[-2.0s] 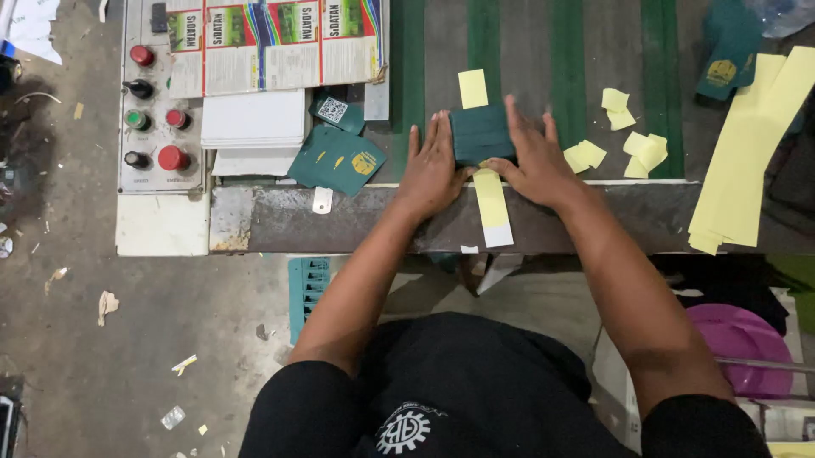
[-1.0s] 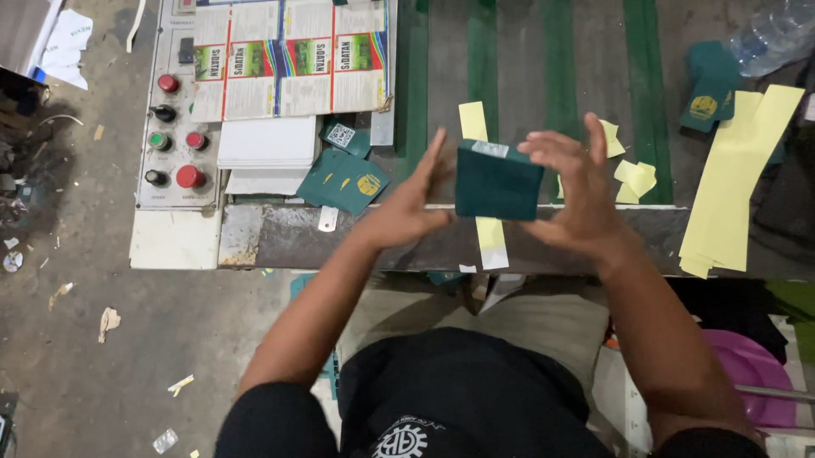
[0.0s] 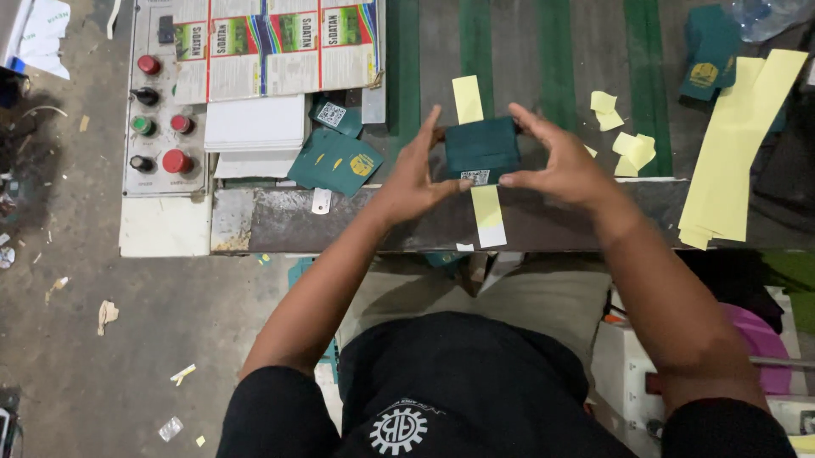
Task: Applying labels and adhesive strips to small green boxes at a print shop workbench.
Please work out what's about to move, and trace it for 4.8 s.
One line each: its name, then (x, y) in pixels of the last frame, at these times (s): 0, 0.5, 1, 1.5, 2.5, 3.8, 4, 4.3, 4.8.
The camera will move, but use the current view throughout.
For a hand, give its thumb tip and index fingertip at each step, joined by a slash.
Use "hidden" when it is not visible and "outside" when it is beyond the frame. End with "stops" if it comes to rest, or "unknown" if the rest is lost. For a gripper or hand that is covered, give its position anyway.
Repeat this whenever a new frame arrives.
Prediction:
yellow-backed white adhesive strip: (485, 200) (485, 200) (485, 200) (485, 200) (485, 200) (485, 200) (485, 200) (476, 122) (480, 180)
left hand: (468, 186)/(437, 105) (463, 177)/(440, 118) (466, 170)/(441, 122) (474, 153)/(456, 166) (478, 154)/(455, 171) (484, 170)/(480, 143) (479, 166)/(479, 143) (475, 166)/(474, 144) (475, 165)/(472, 139)
right hand: (504, 188)/(512, 105) (493, 179)/(507, 109) (496, 171)/(514, 112) (508, 143)/(506, 151) (507, 146)/(507, 157) (510, 146)/(513, 150) (513, 125)/(513, 116) (474, 90)/(468, 62) (490, 128)/(485, 121)

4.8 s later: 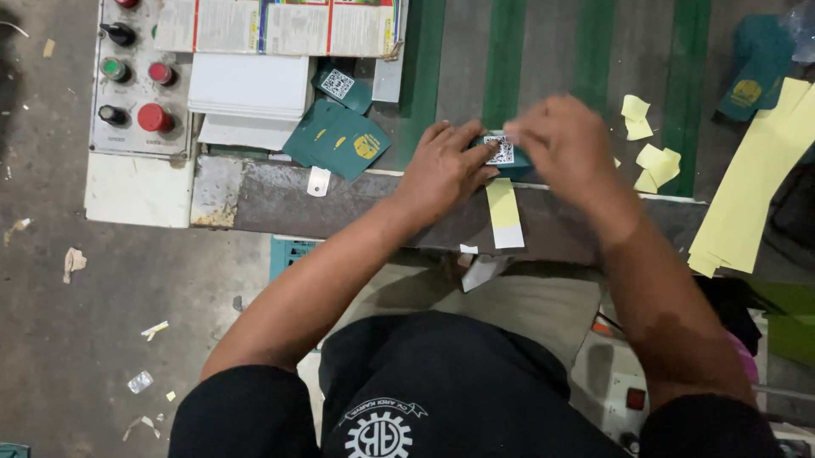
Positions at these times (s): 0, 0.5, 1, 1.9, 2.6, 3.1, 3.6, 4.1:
yellow-backed white adhesive strip: (502, 197) (512, 165) (511, 183) (484, 200) (459, 180) (454, 181) (459, 184) (465, 204)
left hand: (492, 174)/(494, 146) (493, 174)/(485, 150) (491, 173)/(495, 147) (493, 169)/(494, 146) (481, 176)/(489, 151) (484, 173)/(487, 155) (488, 168)/(484, 128) (486, 174)/(506, 130)
right hand: (515, 137)/(511, 128) (518, 167)/(507, 161) (514, 187)/(510, 170) (501, 253)/(508, 225) (508, 151)/(514, 138) (502, 147)/(518, 136) (504, 140)/(509, 87) (539, 114)/(533, 106)

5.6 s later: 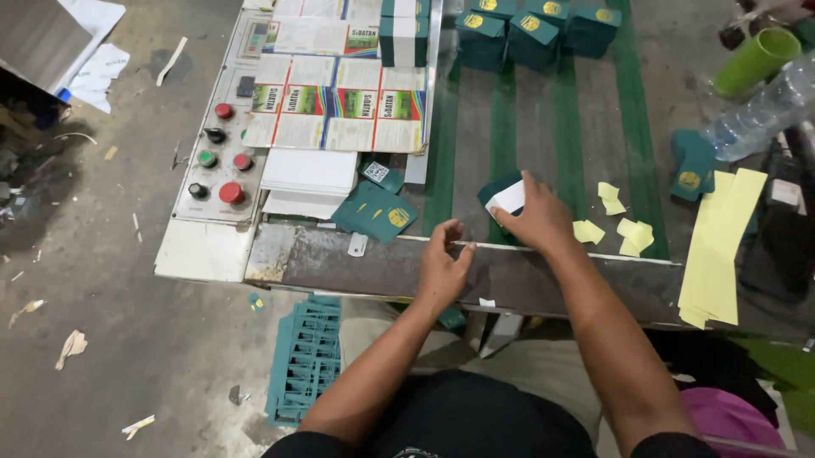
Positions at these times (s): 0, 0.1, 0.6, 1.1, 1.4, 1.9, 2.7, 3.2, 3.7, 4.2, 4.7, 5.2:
stack of green cards: (506, 198) (506, 199) (481, 205) (429, 160) (339, 75) outside outside outside stops
yellow-backed white adhesive strip: (507, 198) (509, 200) (482, 202) (427, 160) (338, 75) outside outside outside stops
yellow-backed white adhesive strip: hidden hidden hidden hidden hidden hidden hidden hidden hidden (733, 256) (761, 251) (547, 250)
left hand: (472, 246)/(457, 222) (471, 245)/(458, 223) (454, 203)/(456, 212) (400, 163)/(406, 166) (315, 82)/(325, 91) outside/(322, 9) outside/(338, 1) outside (426, 185)/(422, 157) (402, 307)/(405, 295) (482, 328)/(488, 319) (518, 314)/(518, 315)
right hand: (495, 213)/(529, 170) (495, 213)/(531, 171) (484, 228)/(480, 204) (497, 166)/(515, 131) (461, 156)/(478, 127) (463, 164)/(478, 134) (457, 158)/(471, 127) (453, 158)/(469, 129) (477, 147)/(495, 123) (724, 267)/(743, 271) (731, 293)/(745, 301) (536, 283)/(535, 279)

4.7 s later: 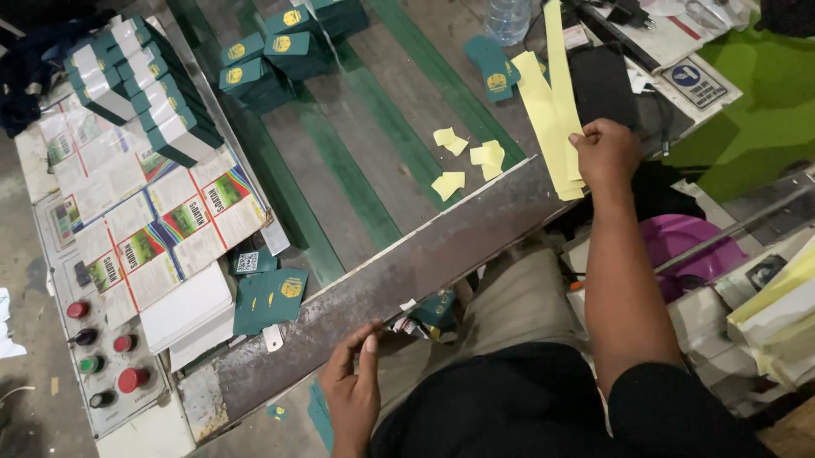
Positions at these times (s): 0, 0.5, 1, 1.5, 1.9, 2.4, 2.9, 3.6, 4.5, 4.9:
yellow-backed white adhesive strip: (563, 92) (394, 224) (365, 222) (354, 220) (326, 242) (322, 267) (327, 265) (303, 255) (369, 233) (372, 229)
left hand: (370, 339)/(374, 326) (407, 296)/(411, 294) (393, 290)/(398, 293) (390, 295)/(396, 293) (387, 299)/(389, 296) (389, 307)/(390, 301) (389, 310)/(383, 315) (375, 296)/(377, 291) (391, 280)/(386, 291) (380, 264)/(376, 273)
right hand: (569, 141)/(582, 138) (408, 257)/(407, 253) (401, 283)/(398, 265) (398, 288)/(394, 267) (394, 290)/(388, 269) (396, 292)/(403, 278) (401, 299)/(406, 283) (372, 288)/(372, 280) (460, 178)/(459, 173) (411, 212)/(412, 206)

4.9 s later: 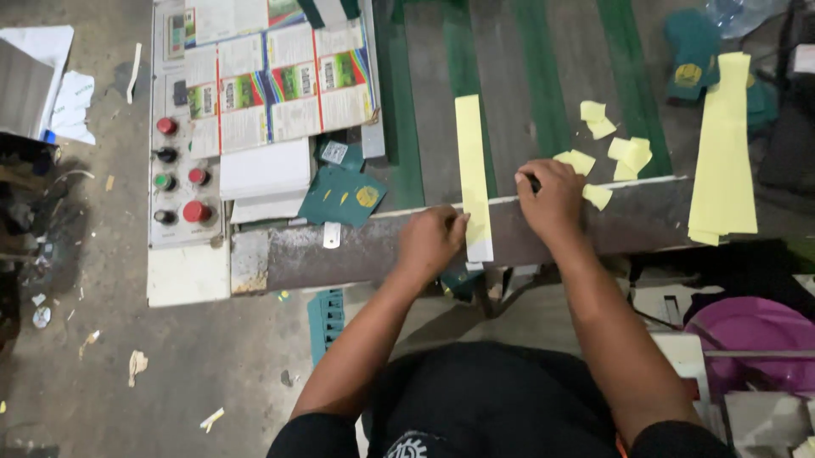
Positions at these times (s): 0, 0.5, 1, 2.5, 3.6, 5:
yellow-backed white adhesive strip: (474, 178) (475, 174) (462, 134) (458, 157) (474, 139) (474, 139)
stack of green cards: outside outside outside (506, 22) (479, 164) (488, 152)
left hand: (466, 217)/(456, 223) (462, 83)/(457, 95) (456, 69)/(451, 84) (443, 64)/(438, 82) (474, 197)/(441, 121) (469, 192)/(442, 127)
right hand: (520, 177)/(524, 172) (554, 132)/(563, 119) outside (542, 80)/(545, 23) (485, 185)/(510, 118) (495, 185)/(524, 104)

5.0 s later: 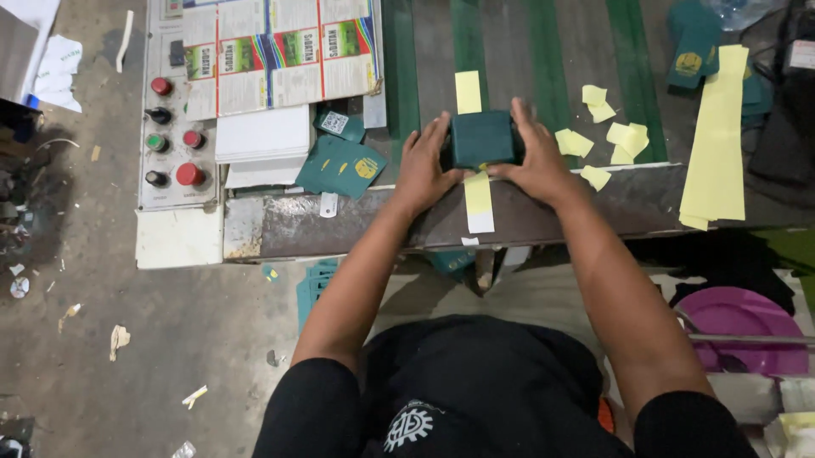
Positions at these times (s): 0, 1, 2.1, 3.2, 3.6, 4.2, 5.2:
yellow-backed white adhesive strip: (476, 188) (476, 188) (476, 188) (476, 188) (476, 188) (476, 188) (476, 170)
stack of green cards: (483, 139) (437, 196) (470, 155) (477, 151) (480, 151) (486, 146) (475, 139)
left hand: (466, 179)/(443, 117) (415, 199)/(417, 195) (453, 160)/(434, 135) (466, 146)/(444, 154) (469, 152)/(437, 151) (472, 163)/(472, 144) (465, 160)/(464, 142)
right hand: (490, 173)/(520, 97) (493, 193)/(492, 132) (512, 147)/(497, 131) (500, 143)/(499, 157) (500, 144)/(499, 153) (498, 143)/(507, 146) (477, 108)/(475, 97)

